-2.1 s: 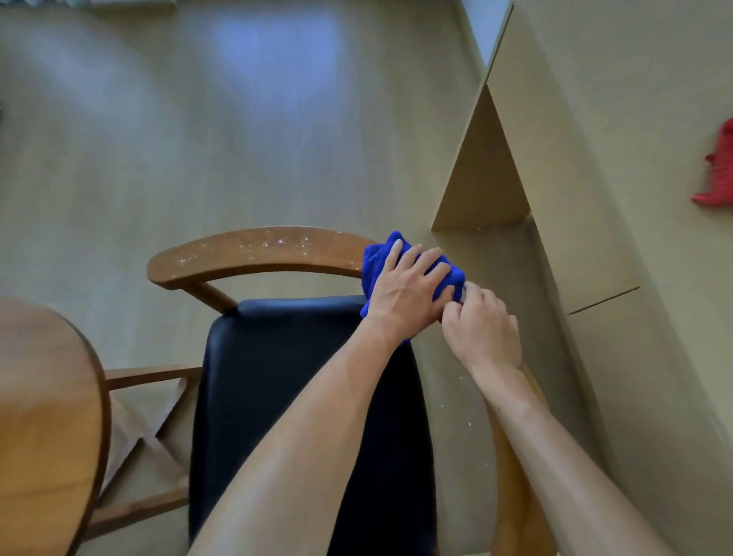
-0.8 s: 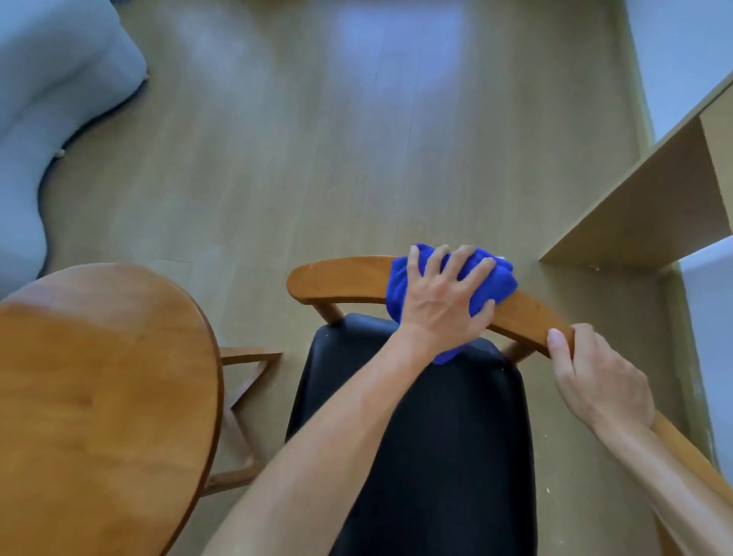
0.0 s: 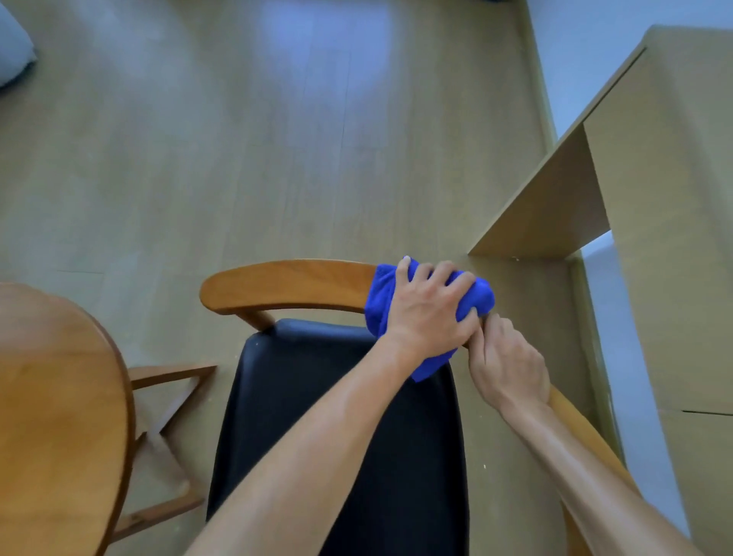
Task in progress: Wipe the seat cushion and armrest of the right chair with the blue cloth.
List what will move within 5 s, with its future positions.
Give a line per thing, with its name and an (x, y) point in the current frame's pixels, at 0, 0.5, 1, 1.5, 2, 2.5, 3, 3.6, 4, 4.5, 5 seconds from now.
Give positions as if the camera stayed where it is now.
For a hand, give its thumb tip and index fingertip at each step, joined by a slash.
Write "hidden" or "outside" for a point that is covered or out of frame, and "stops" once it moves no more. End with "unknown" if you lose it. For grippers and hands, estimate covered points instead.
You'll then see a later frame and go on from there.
blue cloth: (426, 307) (264, 294) (362, 297) (352, 298) (591, 472) (371, 308) (546, 405) (553, 402) (561, 427) outside hidden
left hand: (463, 315)/(457, 291) (293, 265)/(284, 247) (392, 285)/(387, 257) (387, 277)/(380, 252) (663, 538)/(675, 504) (400, 283)/(393, 251) (597, 415)/(588, 385) (592, 418)/(536, 369) (564, 440)/(556, 398) outside unknown
right hand: (474, 324)/(485, 337) (476, 323)/(484, 332) (476, 321)/(481, 333) (494, 314)/(479, 303) (717, 502)/(678, 465) (591, 452)/(600, 440) (644, 471)/(622, 427) (629, 472)/(609, 442) (625, 480)/(650, 426) outside unknown

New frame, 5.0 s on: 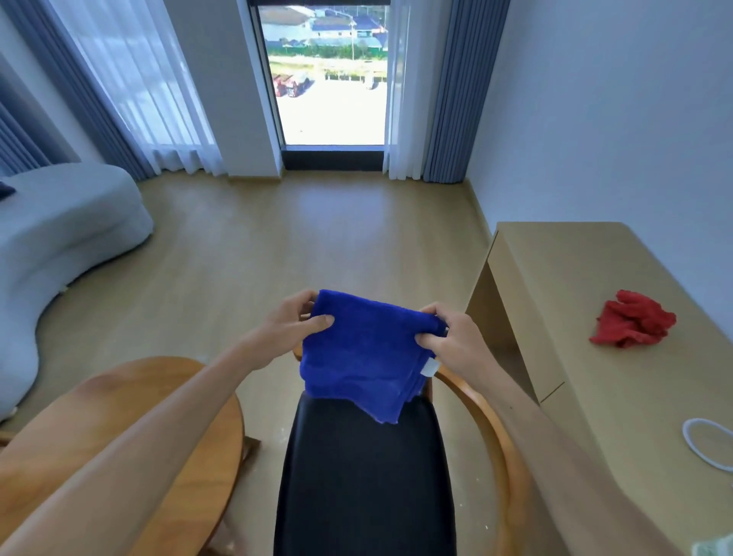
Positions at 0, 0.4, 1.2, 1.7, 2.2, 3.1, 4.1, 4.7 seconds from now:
blue cloth: (369, 353) (362, 327) (373, 351) (362, 459) (377, 433) (400, 403) (353, 400) (323, 401)
left hand: (329, 317)/(332, 309) (326, 289)/(329, 283) (329, 344)/(350, 327) (345, 423)/(341, 415) (335, 412)/(331, 402) (344, 444)/(334, 413) (345, 441)/(335, 411) (334, 502)/(322, 461)
right hand: (420, 337)/(413, 326) (422, 306)/(416, 290) (419, 344)/(413, 338) (402, 448)/(395, 437) (391, 435)/(400, 415) (391, 396)/(399, 383) (343, 404)/(347, 388) (311, 406)/(312, 389)

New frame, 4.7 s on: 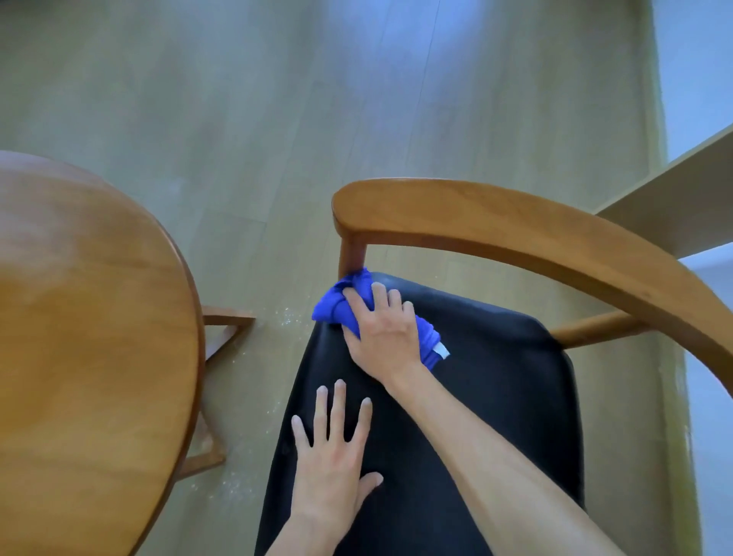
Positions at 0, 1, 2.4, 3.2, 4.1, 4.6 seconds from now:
blue cloth: (372, 321) (350, 403) (393, 486) (417, 273) (341, 384) outside
left hand: (375, 523)/(356, 428) (273, 363)/(275, 353) (438, 536)/(398, 453) (435, 288)/(424, 252) (342, 419)/(337, 369) (363, 536)/(371, 507)
right hand: (346, 325)/(352, 293) (326, 417)/(307, 388) (476, 430)/(497, 392) (472, 430)/(495, 391) (476, 432)/(496, 393) outside/(394, 520)

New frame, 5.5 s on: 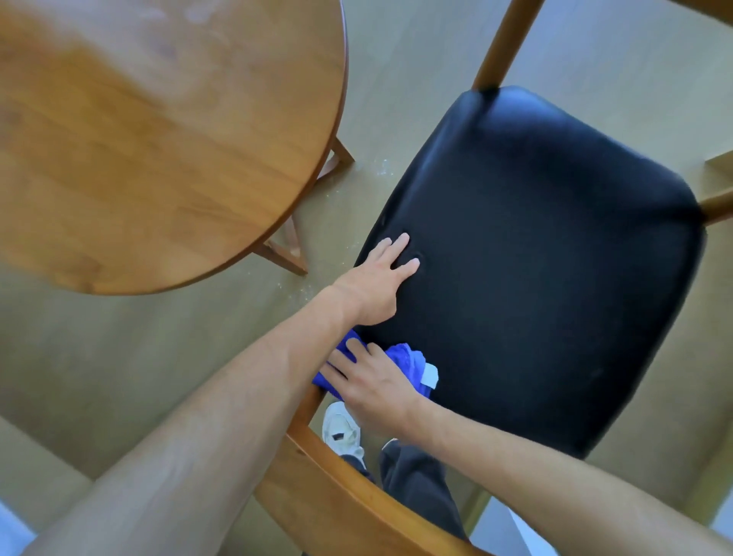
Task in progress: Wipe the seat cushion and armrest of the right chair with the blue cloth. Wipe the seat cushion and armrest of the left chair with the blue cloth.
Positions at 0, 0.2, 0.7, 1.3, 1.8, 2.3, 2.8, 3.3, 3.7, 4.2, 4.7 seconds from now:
blue cloth: (384, 367) (409, 402) (380, 363) (501, 422) (482, 326) (693, 301) (494, 377) hidden hidden hidden hidden
left hand: (379, 284)/(417, 253) (379, 284)/(415, 252) (381, 277)/(417, 253) (403, 293)/(416, 253) (407, 342)/(415, 255) (410, 340)/(415, 255) (420, 316)/(420, 255) unknown
right hand: (355, 392)/(336, 366) (406, 435)/(390, 432) (360, 364)/(348, 364) (500, 421)/(487, 434) (481, 353)/(473, 311) (692, 303)/(727, 268) (499, 387)/(491, 341) unknown

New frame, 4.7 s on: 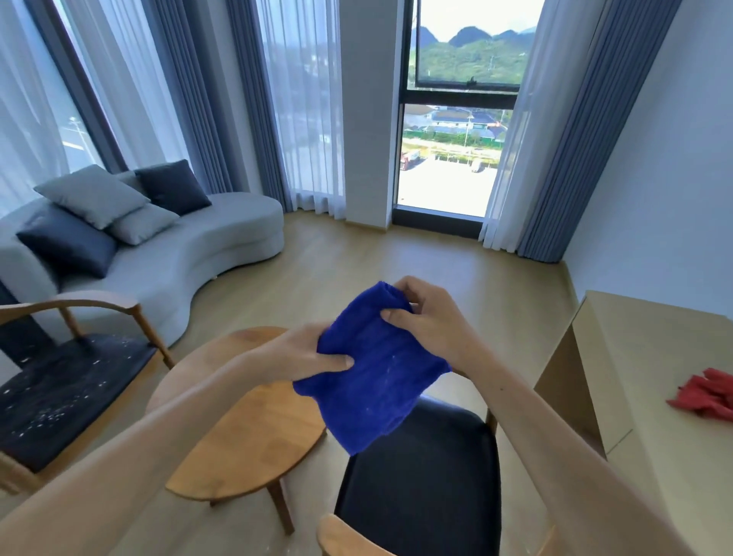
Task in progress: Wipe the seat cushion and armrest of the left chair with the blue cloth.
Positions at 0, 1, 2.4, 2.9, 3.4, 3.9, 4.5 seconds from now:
blue cloth: (372, 367) (272, 370) (270, 364) (279, 368) (246, 369) (159, 363) outside
left hand: (359, 361)/(362, 338) (247, 329)/(248, 325) (237, 367)/(225, 319) (246, 377)/(246, 332) (203, 368)/(206, 354) (127, 347)/(122, 340) outside
right hand: (383, 307)/(380, 303) (308, 321)/(310, 317) (299, 334)/(302, 315) (316, 337)/(301, 327) (275, 334)/(267, 331) (190, 324)/(183, 313) (25, 333)/(41, 325)

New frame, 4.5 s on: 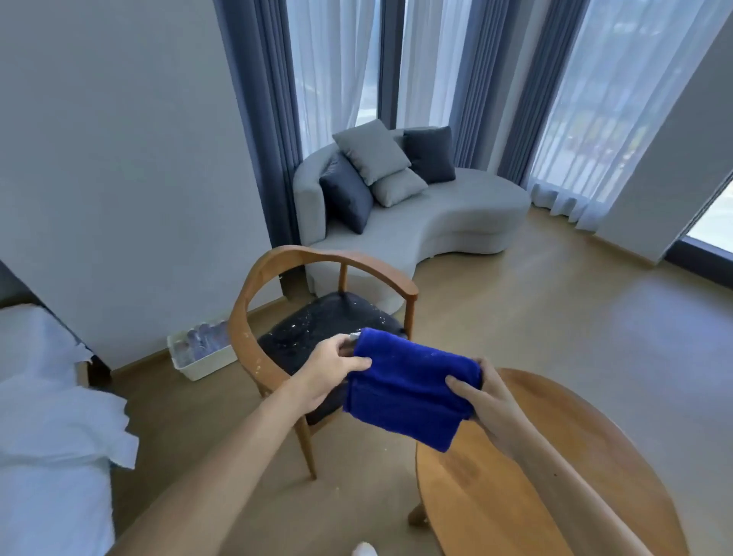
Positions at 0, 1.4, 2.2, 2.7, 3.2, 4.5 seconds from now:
blue cloth: (409, 386) (307, 295) (343, 308) (346, 318) (383, 349) (342, 331)
left hand: (371, 361)/(371, 341) (321, 282)/(326, 282) (326, 290)/(334, 289) (330, 299)/(339, 293) stops
right hand: (445, 377)/(452, 365) (306, 305)/(309, 303) (332, 304)/(350, 301) (341, 312)/(353, 309) (383, 349)/(390, 341) (345, 331)/(337, 328)

